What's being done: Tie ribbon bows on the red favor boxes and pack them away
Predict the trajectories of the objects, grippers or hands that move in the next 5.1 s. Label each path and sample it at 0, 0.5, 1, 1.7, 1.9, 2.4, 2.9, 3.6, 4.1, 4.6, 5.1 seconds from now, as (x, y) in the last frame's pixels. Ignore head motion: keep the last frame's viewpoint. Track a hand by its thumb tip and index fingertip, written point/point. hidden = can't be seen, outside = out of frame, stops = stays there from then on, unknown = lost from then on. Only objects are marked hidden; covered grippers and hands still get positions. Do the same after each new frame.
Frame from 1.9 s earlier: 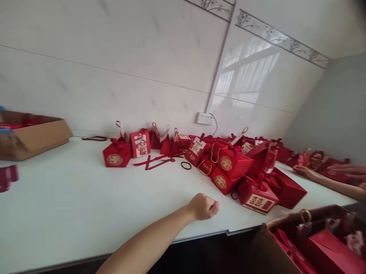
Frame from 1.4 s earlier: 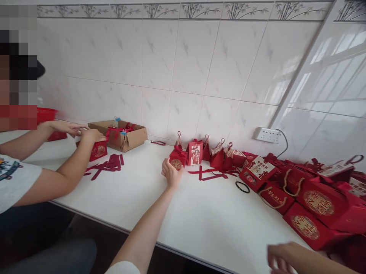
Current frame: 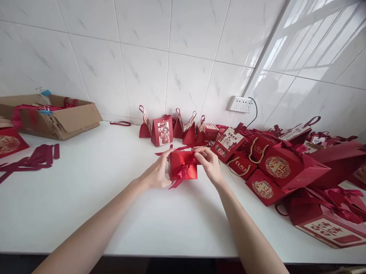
red hexagonal favor box with gold emblem and ribbon bow: (183, 165) (180, 160) (178, 159) (174, 158) (173, 159) (172, 160) (173, 160) (174, 162) (173, 160) stops
left hand: (175, 178)/(173, 148) (177, 173)/(169, 145) (165, 155)/(169, 144) (176, 160)/(165, 147) (176, 159)/(165, 147) (175, 157)/(166, 147) (178, 161)/(165, 148) (178, 162)/(165, 150) (170, 156)/(161, 152) (169, 152)/(163, 157) (168, 155)/(165, 152)
right hand: (195, 152)/(195, 154) (196, 149)/(196, 157) (195, 150)/(194, 158) (183, 161)/(187, 160) (184, 162)/(188, 165) (178, 178)/(185, 183) (175, 181)/(182, 185) (187, 157)/(191, 166) (188, 156)/(191, 163) stops

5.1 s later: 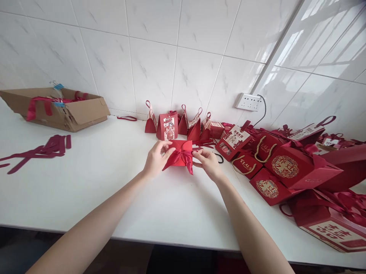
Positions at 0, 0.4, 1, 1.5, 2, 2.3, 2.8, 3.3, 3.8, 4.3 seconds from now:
left hand: (173, 149)/(171, 146) (175, 150)/(170, 150) (175, 149)/(169, 154) (173, 149)/(167, 155) (172, 149)/(166, 155) (178, 152)/(169, 154) (179, 155)/(172, 140) (179, 158)/(171, 143) (181, 154)/(170, 144) (181, 154)/(170, 145)
right hand: (193, 151)/(197, 159) (194, 150)/(197, 157) (194, 150)/(197, 157) (194, 150)/(197, 157) (194, 150)/(195, 157) (194, 150)/(197, 158) (191, 152)/(192, 160) (186, 166)/(191, 170) (184, 172)/(191, 179) (183, 176)/(190, 181)

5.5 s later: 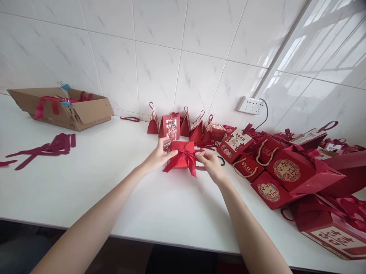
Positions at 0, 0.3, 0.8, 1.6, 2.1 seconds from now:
left hand: (178, 151)/(173, 141) (176, 148)/(170, 151) (174, 147)/(171, 152) (176, 150)/(172, 148) (180, 156)/(175, 143)
right hand: (194, 152)/(198, 160) (195, 152)/(199, 159) (196, 151)/(198, 158) (188, 174)/(197, 140) (189, 171)/(195, 142)

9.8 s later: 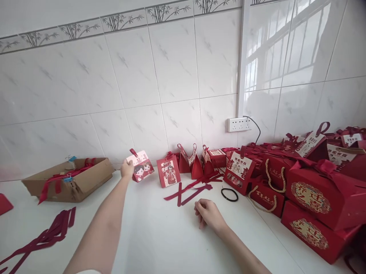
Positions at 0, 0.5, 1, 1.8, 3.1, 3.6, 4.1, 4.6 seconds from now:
red favor box with cartoon couple and white flap: (140, 167) (181, 246) (195, 257) (185, 252) (183, 265) (181, 261) (184, 263) (183, 268)
left hand: (131, 159)/(131, 160) (163, 212)/(162, 217) (196, 213)/(194, 212) (193, 213)/(190, 223) (193, 213)/(194, 209) (192, 210)/(193, 212) (190, 209)/(191, 210) (185, 205)/(186, 213)
right hand: (195, 204)/(196, 212) (204, 196)/(203, 202) (201, 212)/(200, 205) (199, 212)/(196, 212) (199, 213)/(196, 210) (198, 211)/(193, 210) (197, 213)/(192, 212) (195, 215)/(191, 216)

